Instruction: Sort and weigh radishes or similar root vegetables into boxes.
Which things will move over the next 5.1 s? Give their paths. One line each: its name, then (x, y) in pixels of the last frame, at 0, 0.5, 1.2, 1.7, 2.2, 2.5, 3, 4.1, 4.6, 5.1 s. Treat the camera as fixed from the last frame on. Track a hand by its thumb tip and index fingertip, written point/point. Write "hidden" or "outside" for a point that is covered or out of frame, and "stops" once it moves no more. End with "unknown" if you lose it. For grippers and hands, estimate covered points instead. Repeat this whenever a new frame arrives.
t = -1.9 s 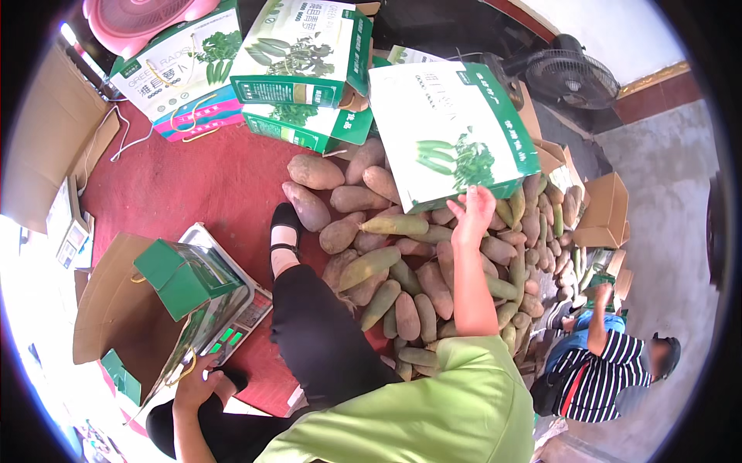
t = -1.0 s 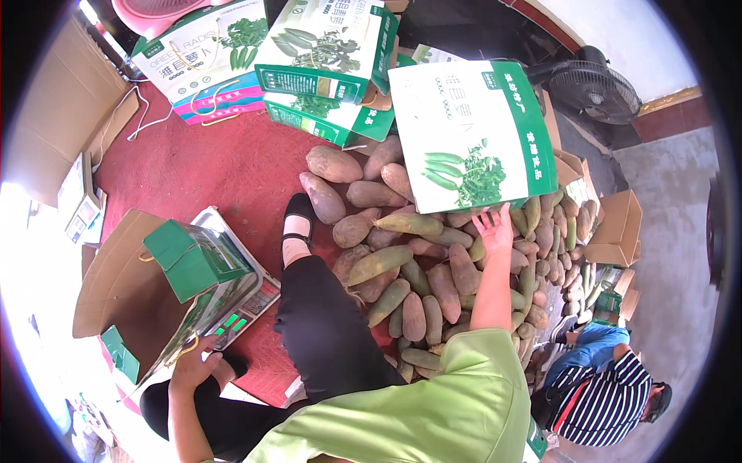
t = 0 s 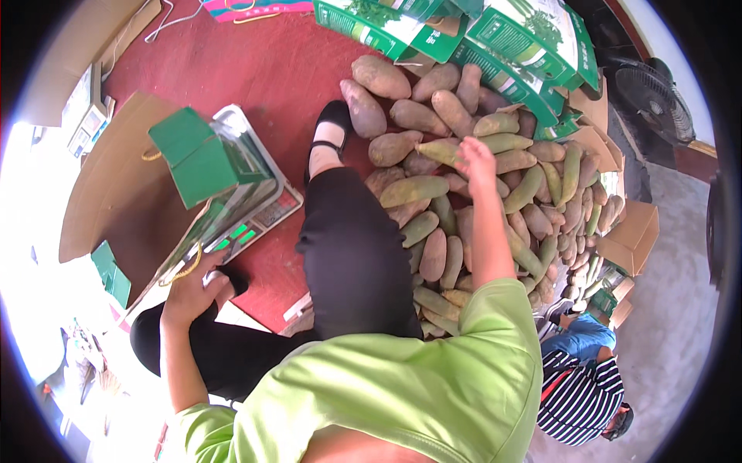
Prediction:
long green radish with root tail: hidden hidden (443, 157) (95, 128) (165, 199) hidden hidden hidden hidden hidden
thick brownish radish: hidden hidden hidden hidden hidden hidden hidden hidden (437, 221) (150, 202)
left hand: (220, 283)/(221, 254) (177, 328)/(162, 306) (137, 293)/(132, 284) (135, 291)/(135, 285) (139, 292)/(138, 287) (137, 292)/(139, 290) (105, 301)/(100, 290) (85, 292)/(83, 276) (94, 293)/(88, 274) (102, 296)/(95, 277)
right hand: (466, 145)/(465, 139) (410, 208)/(409, 182) (428, 166)/(444, 143) unknown

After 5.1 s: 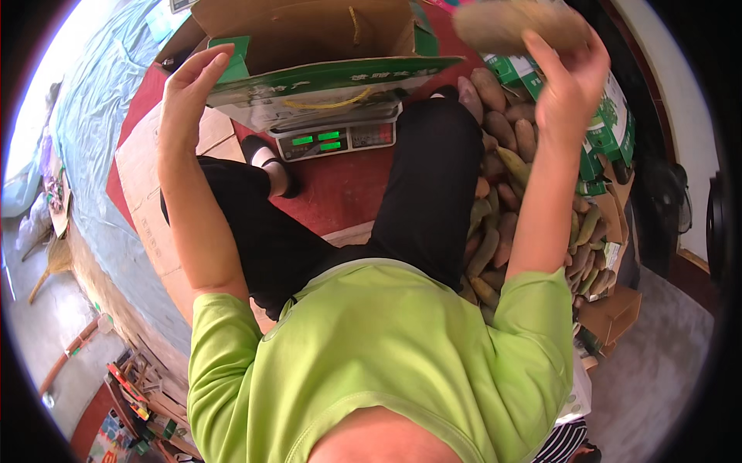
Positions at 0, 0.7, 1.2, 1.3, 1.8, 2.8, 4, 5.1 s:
long olive-green radish: hidden hidden (484, 251) (484, 251) (482, 248) (559, 124) hidden hidden
left hand: (227, 58)/(226, 44) (224, 97)/(230, 86) (206, 67)/(223, 65) (198, 61)/(218, 61) (203, 59)/(224, 57) (229, 61)/(241, 62) (188, 54)/(209, 58) (189, 55)/(213, 59)
right hand: (538, 37)/(566, 19) (463, 37)/(465, 22) (497, 220)/(508, 213) (493, 237)/(507, 228) (482, 242)/(493, 229) (585, 146)/(613, 138) (506, 252)/(512, 250) (516, 237)/(540, 237)

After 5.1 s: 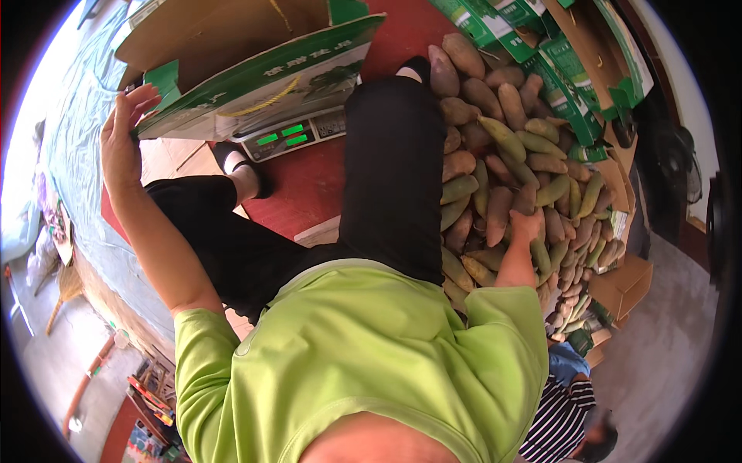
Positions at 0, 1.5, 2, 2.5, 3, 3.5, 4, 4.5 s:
pale green radish: (457, 269) (457, 269) (455, 277) (459, 249) (359, 18) hidden hidden hidden
left hand: (123, 93)/(149, 87) (134, 94)/(153, 95) (129, 93)/(149, 91) (142, 88)/(162, 88) (145, 91)/(164, 92) (142, 91)/(161, 91) (134, 92)/(154, 90) (130, 95)/(151, 92)
right hand: (515, 215)/(541, 214) (502, 152)/(507, 144) (444, 264)/(452, 253) (460, 235)/(479, 222) (526, 39)/(561, 24) (461, 68)/(470, 54) (471, 220)/(490, 212) (459, 184)/(479, 178)

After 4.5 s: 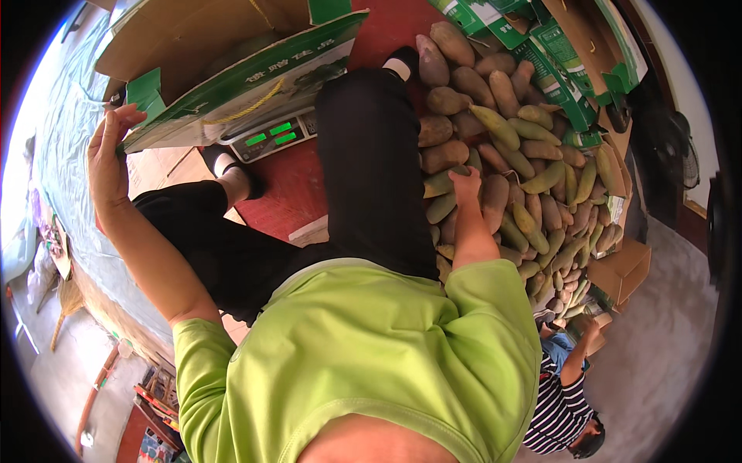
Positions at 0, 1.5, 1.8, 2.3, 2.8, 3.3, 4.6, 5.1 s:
yellowish-green radish: (473, 262) (473, 262) (473, 262) (463, 256) (455, 219) (472, 67) hidden hidden
left hand: (109, 114)/(130, 108) (115, 110)/(131, 105) (108, 106)/(126, 100) (103, 108)/(119, 97) (105, 106)/(122, 95) (108, 108)/(126, 97) (99, 113)/(104, 99) (115, 111)/(110, 117)
right hand: (449, 173)/(469, 165) (446, 54)/(457, 40) (488, 205)/(495, 199) (460, 255)/(461, 244) (450, 239)/(462, 226) (467, 73)/(504, 48) (488, 212)/(505, 218) (478, 206)/(485, 212)

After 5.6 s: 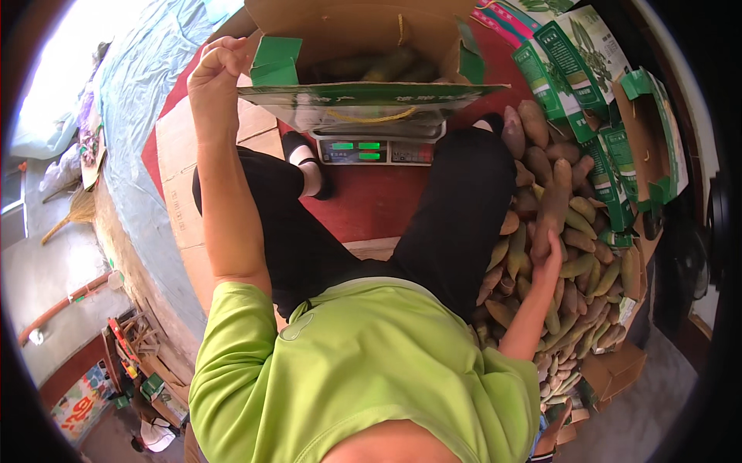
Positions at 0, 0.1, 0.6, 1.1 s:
long reddish-brown radish: (552, 211) (565, 190) (487, 55) hidden
left hand: (244, 55)/(239, 67) (245, 54)/(237, 69) (260, 50)/(251, 61) (242, 66)/(249, 66)
right hand: (553, 232)/(548, 226) (569, 210)/(565, 202) (475, 30)/(472, 35) (549, 139)/(548, 132)

